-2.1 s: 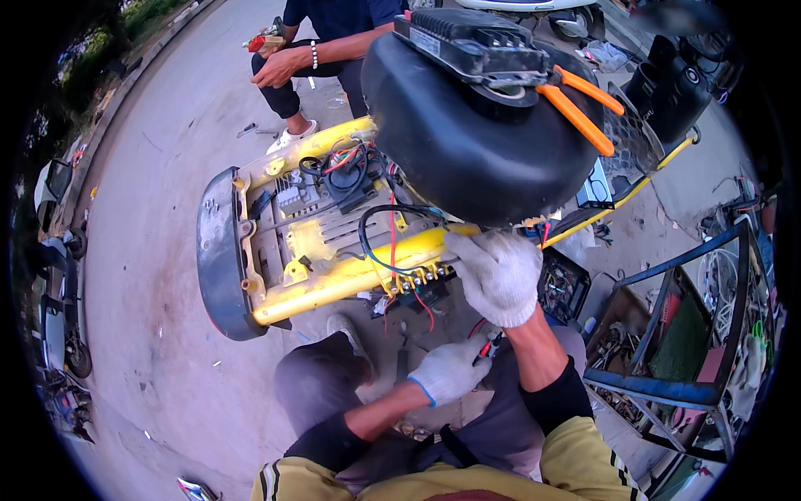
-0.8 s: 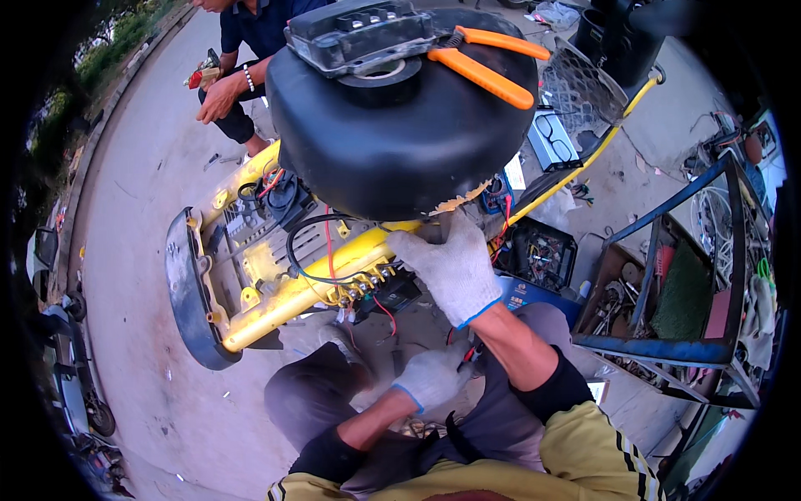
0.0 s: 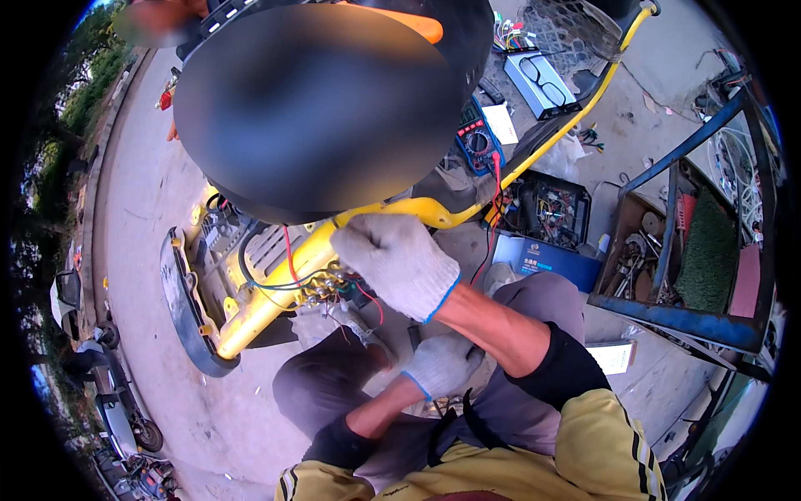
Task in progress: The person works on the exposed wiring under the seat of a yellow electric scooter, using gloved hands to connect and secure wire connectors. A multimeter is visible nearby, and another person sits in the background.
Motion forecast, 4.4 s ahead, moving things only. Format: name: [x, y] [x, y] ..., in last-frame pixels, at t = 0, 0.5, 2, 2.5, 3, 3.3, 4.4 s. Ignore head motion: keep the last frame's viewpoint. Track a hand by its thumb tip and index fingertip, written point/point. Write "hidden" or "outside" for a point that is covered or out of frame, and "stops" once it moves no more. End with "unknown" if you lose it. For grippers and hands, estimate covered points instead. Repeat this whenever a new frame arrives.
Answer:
red and black multimeter probes: [474, 349] hidden [458, 327] stops
left hand: [478, 354]/[471, 343] [456, 346]/[452, 342] [284, 204]/[298, 204] [288, 205]/[291, 205] [298, 210]/[298, 213] [276, 189]/[277, 192] [298, 214]/[298, 212]
right hand: [341, 234]/[353, 254] [350, 241]/[367, 243] [328, 237]/[329, 210] [331, 208]/[331, 184] [332, 197]/[324, 175] [343, 176]/[327, 159] [344, 218]/[313, 194]

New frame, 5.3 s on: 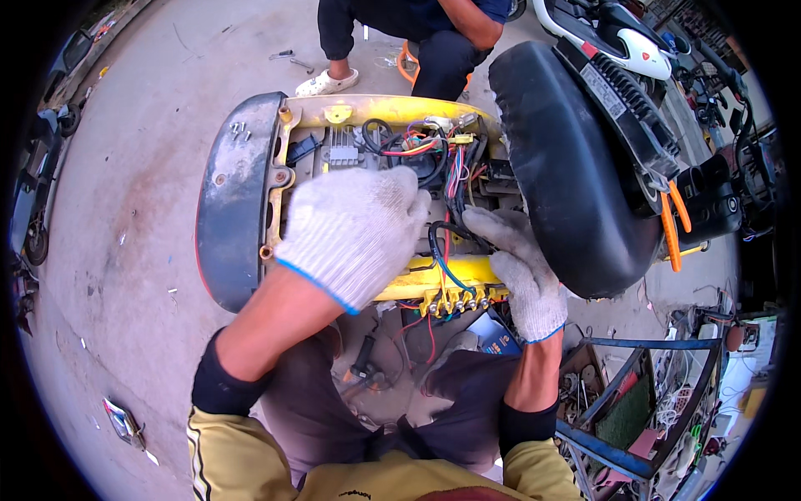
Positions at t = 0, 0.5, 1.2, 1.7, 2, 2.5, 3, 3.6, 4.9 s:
left hand: [398, 220]/[397, 209] [451, 192]/[456, 183] [455, 172]/[462, 161] [467, 177]/[465, 174] [414, 160]/[419, 148] [408, 126]/[404, 112] [394, 123]/[390, 107] [395, 118]/[392, 98] [462, 143]/[452, 135]
right hand: [499, 266]/[474, 222] [495, 251]/[472, 216] [493, 243]/[475, 220] [509, 251]/[483, 223] [483, 246]/[494, 212] [491, 238]/[496, 225] [480, 230]/[465, 219] [482, 229]/[482, 197] [514, 242]/[482, 222]

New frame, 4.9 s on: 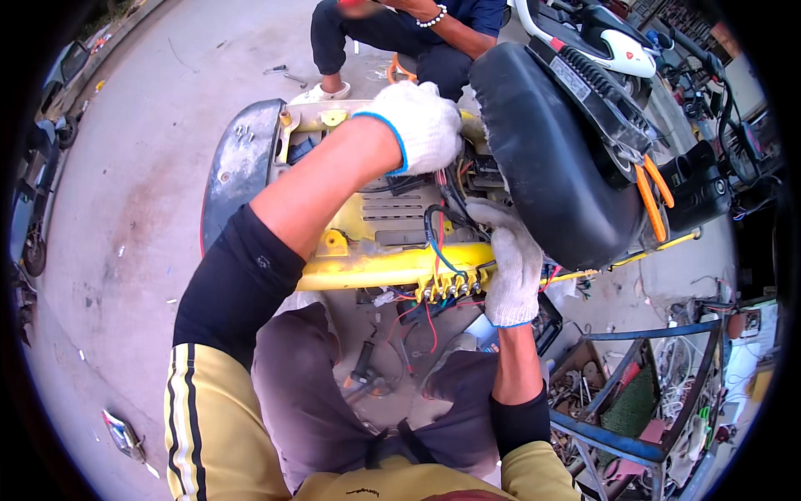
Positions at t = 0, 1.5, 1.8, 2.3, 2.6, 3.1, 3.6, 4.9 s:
black-framed eyeglasses: [613, 243] [613, 243] [613, 243] [613, 243] [608, 251] [689, 352] outside hidden
left hand: [449, 142]/[441, 136] [355, 145]/[353, 144] [343, 135]/[344, 139] [346, 131]/[337, 143] [350, 137]/[341, 144] [360, 150]/[365, 149] outside unknown
right hand: [502, 228]/[472, 213] [482, 249]/[485, 229] [562, 305]/[568, 295] [601, 250]/[593, 266] [599, 261]/[595, 267] [630, 310]/[634, 301] outside unknown

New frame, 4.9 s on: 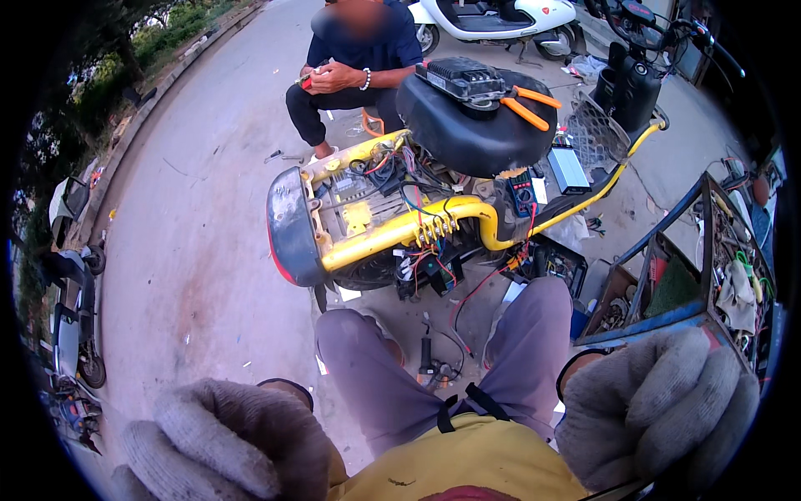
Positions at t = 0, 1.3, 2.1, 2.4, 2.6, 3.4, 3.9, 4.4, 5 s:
right hand: [658, 474]/[670, 463] [433, 205]/[434, 186] [414, 204]/[423, 173] [411, 198]/[422, 185] [409, 199]/[420, 183] [408, 200]/[419, 174] [405, 202]/[419, 183] [405, 206]/[419, 190] [409, 207]/[420, 192]

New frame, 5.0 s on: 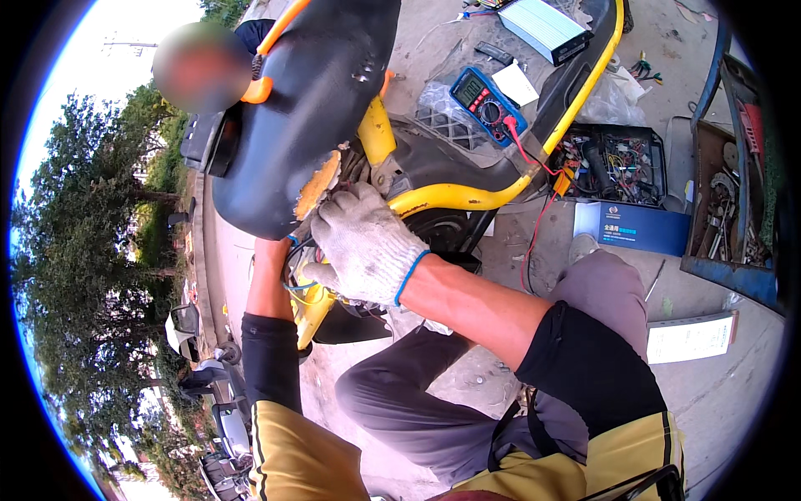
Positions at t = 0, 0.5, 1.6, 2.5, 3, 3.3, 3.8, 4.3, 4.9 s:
left hand: [321, 180]/[308, 162] [329, 180]/[313, 163] [312, 149]/[336, 126] [250, 262]/[264, 255] [265, 295]/[261, 277] [275, 306]/[268, 285] [288, 300]/[288, 289] [288, 299]/[292, 283] [255, 347]/[257, 332]
right hand: [312, 269]/[327, 230] [312, 267]/[325, 225] [386, 268]/[364, 223] [427, 250]/[429, 218] [389, 227]/[404, 205] [388, 235]/[408, 205] [374, 243]/[390, 207] [283, 302]/[297, 300] [291, 310]/[281, 312]

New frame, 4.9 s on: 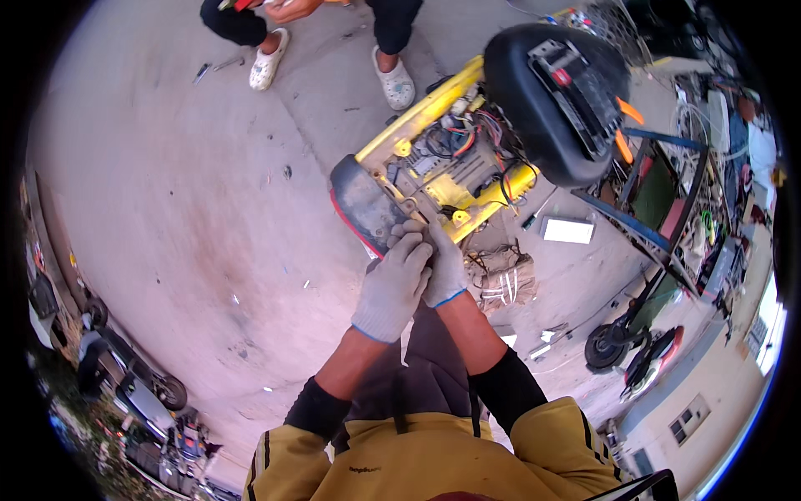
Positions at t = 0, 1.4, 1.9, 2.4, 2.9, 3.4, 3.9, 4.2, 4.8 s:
left hand: [422, 268]/[423, 252] [400, 206]/[385, 191] [404, 206]/[393, 194] [417, 217]/[408, 194] [428, 234]/[426, 213] [428, 236]/[427, 220] [422, 236]/[423, 222] [418, 230]/[420, 214] [460, 124]/[477, 107]
right hand: [434, 219]/[406, 223] [569, 81]/[565, 79] [596, 114]/[586, 108] [583, 234]/[568, 246] [477, 155]/[486, 135] [483, 147]/[487, 135] [480, 140]/[485, 128] [486, 154]/[484, 153] [498, 149]/[496, 155]

